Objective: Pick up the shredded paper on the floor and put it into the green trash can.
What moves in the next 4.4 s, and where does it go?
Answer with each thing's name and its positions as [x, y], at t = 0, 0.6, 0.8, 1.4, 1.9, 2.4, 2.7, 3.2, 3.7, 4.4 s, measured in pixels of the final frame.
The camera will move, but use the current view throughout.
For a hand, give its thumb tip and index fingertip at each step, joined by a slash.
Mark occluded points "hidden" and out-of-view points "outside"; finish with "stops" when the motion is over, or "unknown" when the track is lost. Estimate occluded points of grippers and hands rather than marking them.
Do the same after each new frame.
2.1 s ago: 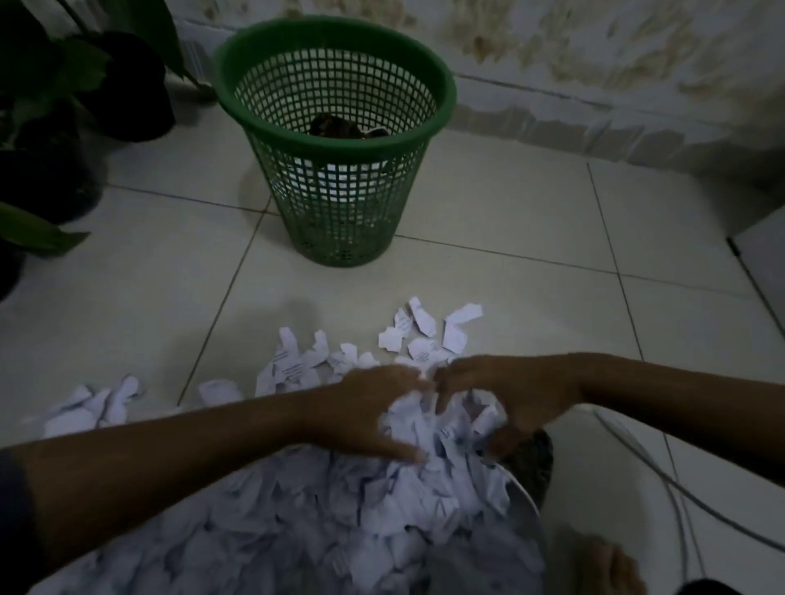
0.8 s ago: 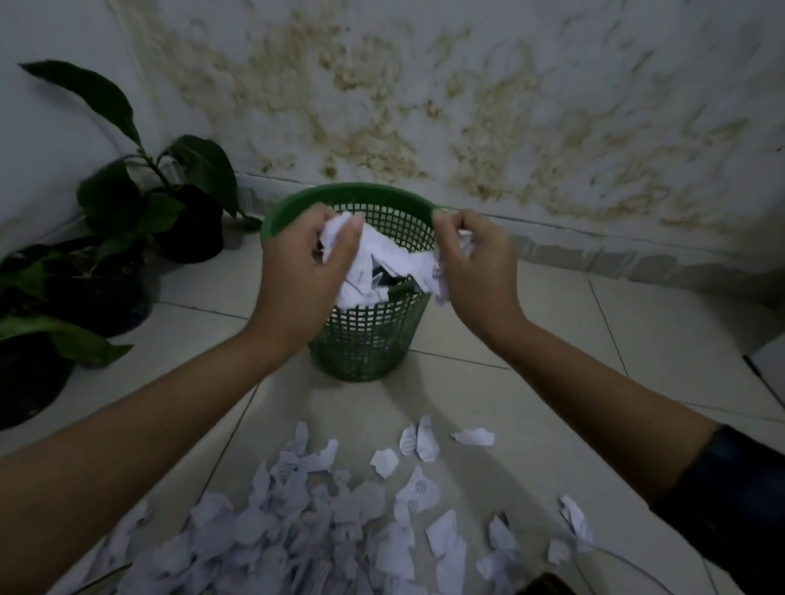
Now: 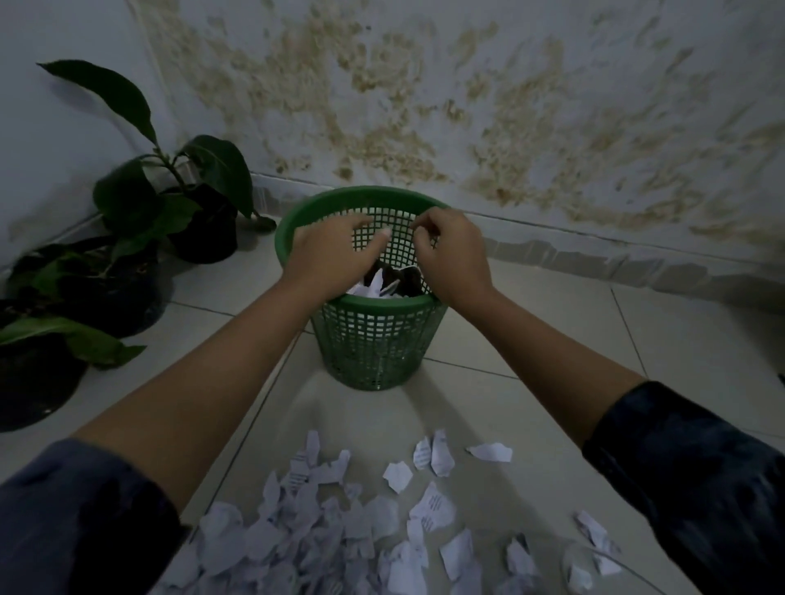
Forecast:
shredded white paper: [331, 528] outside outside [341, 563] outside [358, 446] [372, 286] [370, 265] [344, 588] outside
left hand: [389, 223]/[371, 210] [319, 523]/[293, 451] [343, 511]/[354, 485] [308, 480]/[323, 454] [353, 493]/[357, 511] [339, 362]/[329, 409] [352, 195]/[344, 242] [366, 190]/[366, 216] [301, 210]/[297, 189] [32, 591]/[42, 556]
right hand: [423, 224]/[416, 224] [414, 479]/[422, 437] [357, 520]/[343, 488] [376, 481]/[362, 456] [362, 495]/[352, 524] [369, 358]/[376, 407] [400, 192]/[390, 246] [394, 204]/[390, 230] [304, 209]/[295, 202] [132, 529]/[143, 484]

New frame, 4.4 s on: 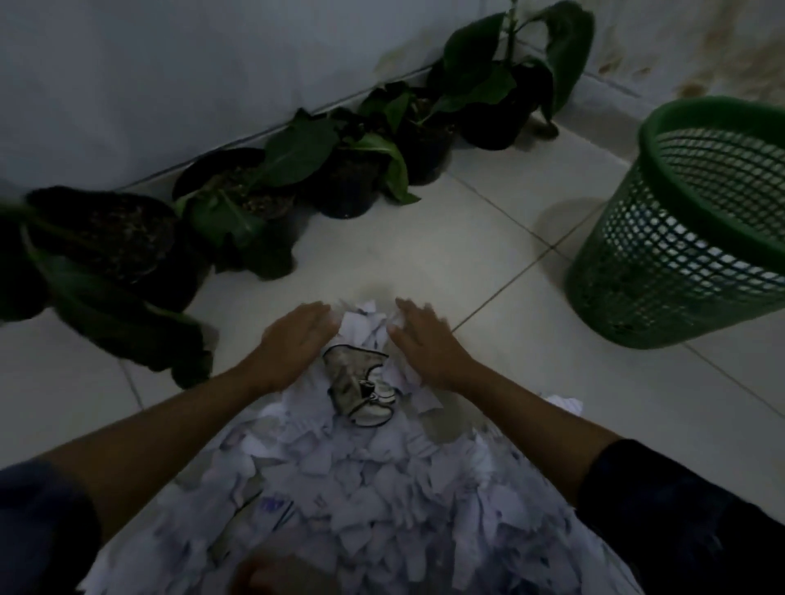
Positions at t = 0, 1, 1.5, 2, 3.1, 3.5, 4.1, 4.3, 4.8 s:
crushed printed paper cup: [361, 384] [404, 388] [527, 255] outside [750, 229] stops
shredded white paper: [356, 454] [385, 443] [494, 261] outside [394, 406] [441, 458] [461, 504] [464, 504] [526, 358]
left hand: [334, 323]/[336, 307] [387, 326]/[376, 365] [516, 177]/[489, 230] [781, 6]/[761, 72] [418, 315]/[401, 283] [449, 391]/[460, 363] [498, 448]/[493, 424] [508, 436]/[479, 445] [525, 277]/[514, 312]
right hand: [390, 324]/[397, 299] [389, 361]/[409, 363] [545, 213]/[552, 231] outside [431, 333]/[439, 294] [464, 395]/[449, 384] [490, 445]/[483, 427] [495, 446]/[503, 456] [602, 317]/[601, 357]

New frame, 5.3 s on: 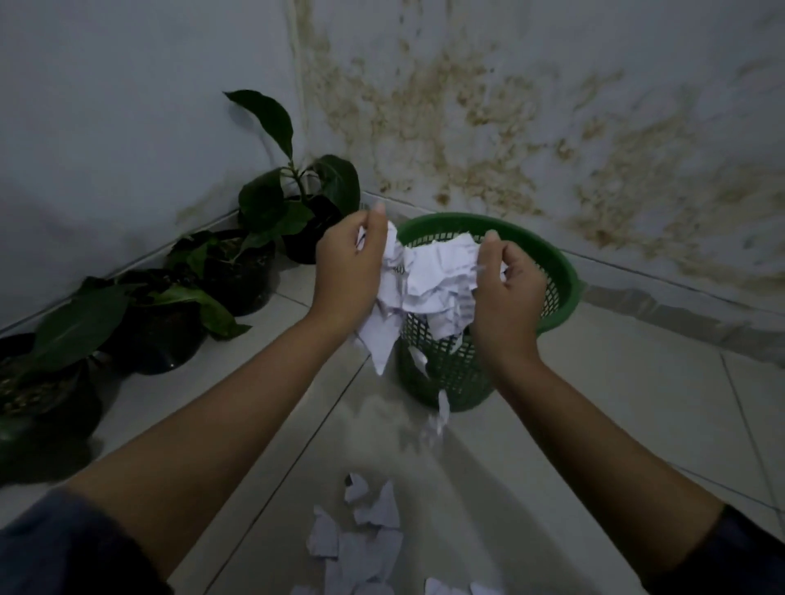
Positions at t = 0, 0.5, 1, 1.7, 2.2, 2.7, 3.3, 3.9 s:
dark paper cup with white inside: hidden hidden hidden hidden outside outside outside [548, 537]
shredded white paper: [423, 282] [474, 258] [381, 538] [391, 592] outside outside outside [489, 534]
left hand: [381, 208]/[380, 253] [445, 172]/[451, 202] [430, 250]/[431, 229] [397, 506]/[381, 448] [507, 536]/[511, 478] outside/[566, 577] outside/[521, 519] [485, 502]/[488, 496]
right hand: [492, 235]/[488, 277] [541, 216]/[524, 238] [465, 257]/[456, 248] [399, 503]/[395, 464] [602, 504]/[576, 489] outside/[602, 576] outside/[543, 534] [512, 541]/[523, 515]

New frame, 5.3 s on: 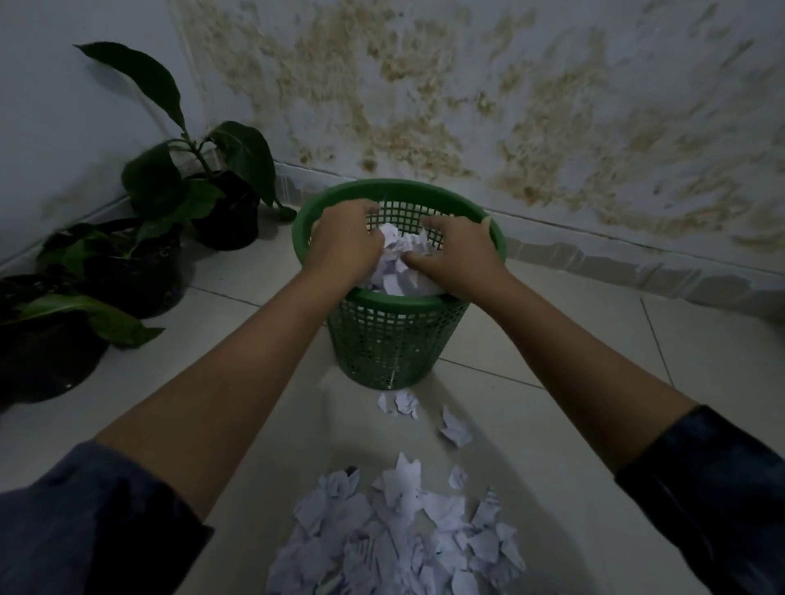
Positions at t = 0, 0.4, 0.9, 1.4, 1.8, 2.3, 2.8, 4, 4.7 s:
shredded white paper: [392, 534] [392, 534] [416, 553] [396, 536] [400, 567] [392, 549] [393, 353] outside outside
left hand: [376, 220]/[374, 196] [372, 390]/[383, 386] [405, 484]/[409, 441] [380, 449]/[394, 433] [405, 527]/[395, 470] [376, 455]/[363, 493] [362, 279]/[359, 335] [359, 364]/[364, 381] outside/[357, 576]
right hand: [401, 247]/[420, 218] [466, 348]/[463, 348] [404, 447]/[393, 418] [402, 451]/[388, 452] [409, 523]/[411, 469] [416, 470]/[439, 520] [448, 254]/[447, 315] [409, 380]/[420, 405] [367, 586]/[373, 578]

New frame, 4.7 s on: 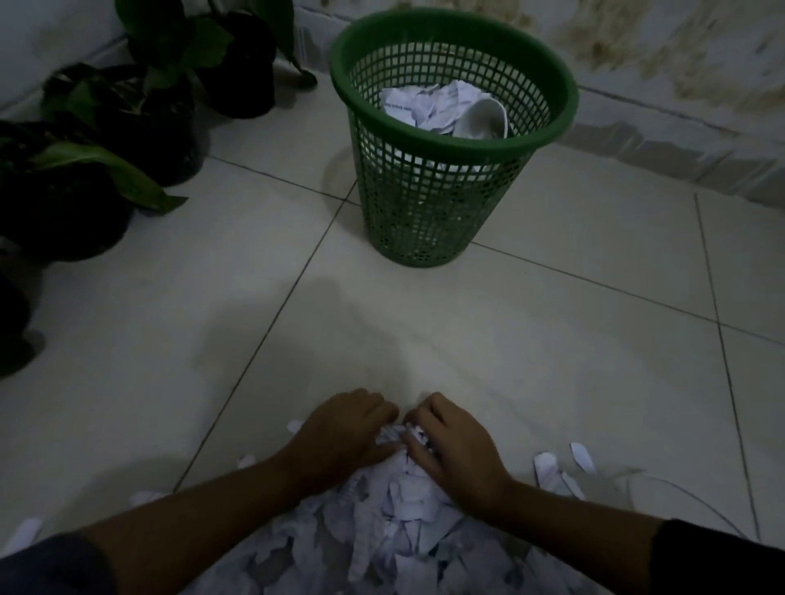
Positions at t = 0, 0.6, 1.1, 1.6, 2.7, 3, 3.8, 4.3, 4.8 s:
green mesh trash can: [442, 140] [442, 140] [442, 140] [436, 136] [459, 184] [477, 204] [481, 209] [465, 209] [465, 209]
shredded white paper: [399, 478] [452, 244] [482, 9] [437, 181] [437, 181] [437, 181] [437, 181] [437, 181] [365, 530]
left hand: [406, 431]/[392, 418] [404, 217]/[384, 250] outside [432, 15]/[400, 89] [480, 88]/[442, 162] [455, 97]/[443, 159] [511, 139]/[434, 104] [340, 429]/[305, 317] [354, 522]/[350, 435]
right hand: [401, 426]/[405, 422] [485, 174]/[480, 223] outside [514, 83]/[534, 35] [544, 172]/[561, 102] [565, 187]/[586, 96] [600, 150]/[623, 97] [437, 395]/[420, 370] [353, 456]/[344, 429]

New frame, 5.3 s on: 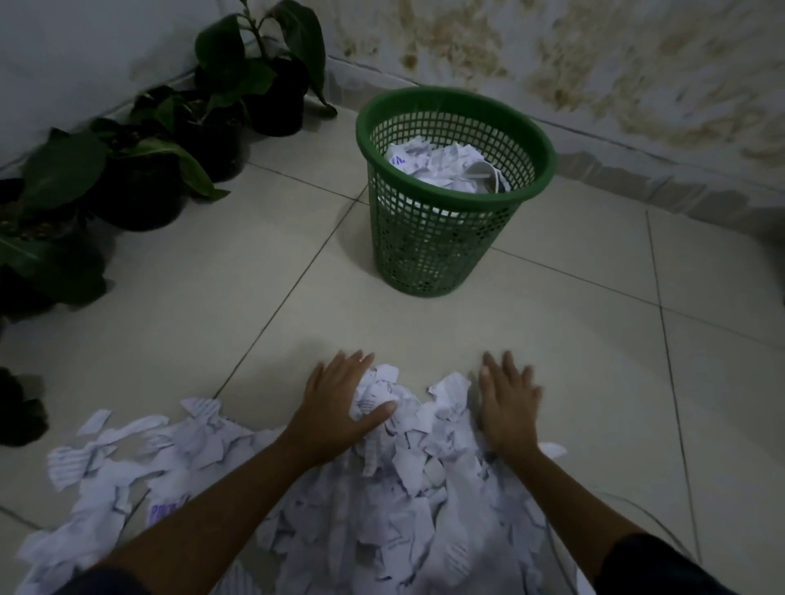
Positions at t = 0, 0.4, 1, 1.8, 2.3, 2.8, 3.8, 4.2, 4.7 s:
shredded white paper: [417, 454] [381, 450] [445, 241] [470, 133] [326, 455] [203, 517] [209, 532] [255, 534] [343, 325]
left hand: [390, 409]/[370, 348] [390, 407]/[389, 404] [418, 168]/[422, 190] [432, 100]/[423, 101] [377, 158]/[360, 119] [170, 435]/[141, 388] [184, 471]/[174, 430] [240, 455]/[244, 470] [295, 256]/[293, 309]
right hand: [483, 369]/[488, 351] [389, 416]/[386, 420] [475, 206]/[464, 220] [504, 76]/[491, 101] [382, 157]/[378, 115] [240, 408]/[230, 365] [201, 468]/[186, 428] [237, 476]/[249, 470] [346, 290]/[370, 311]

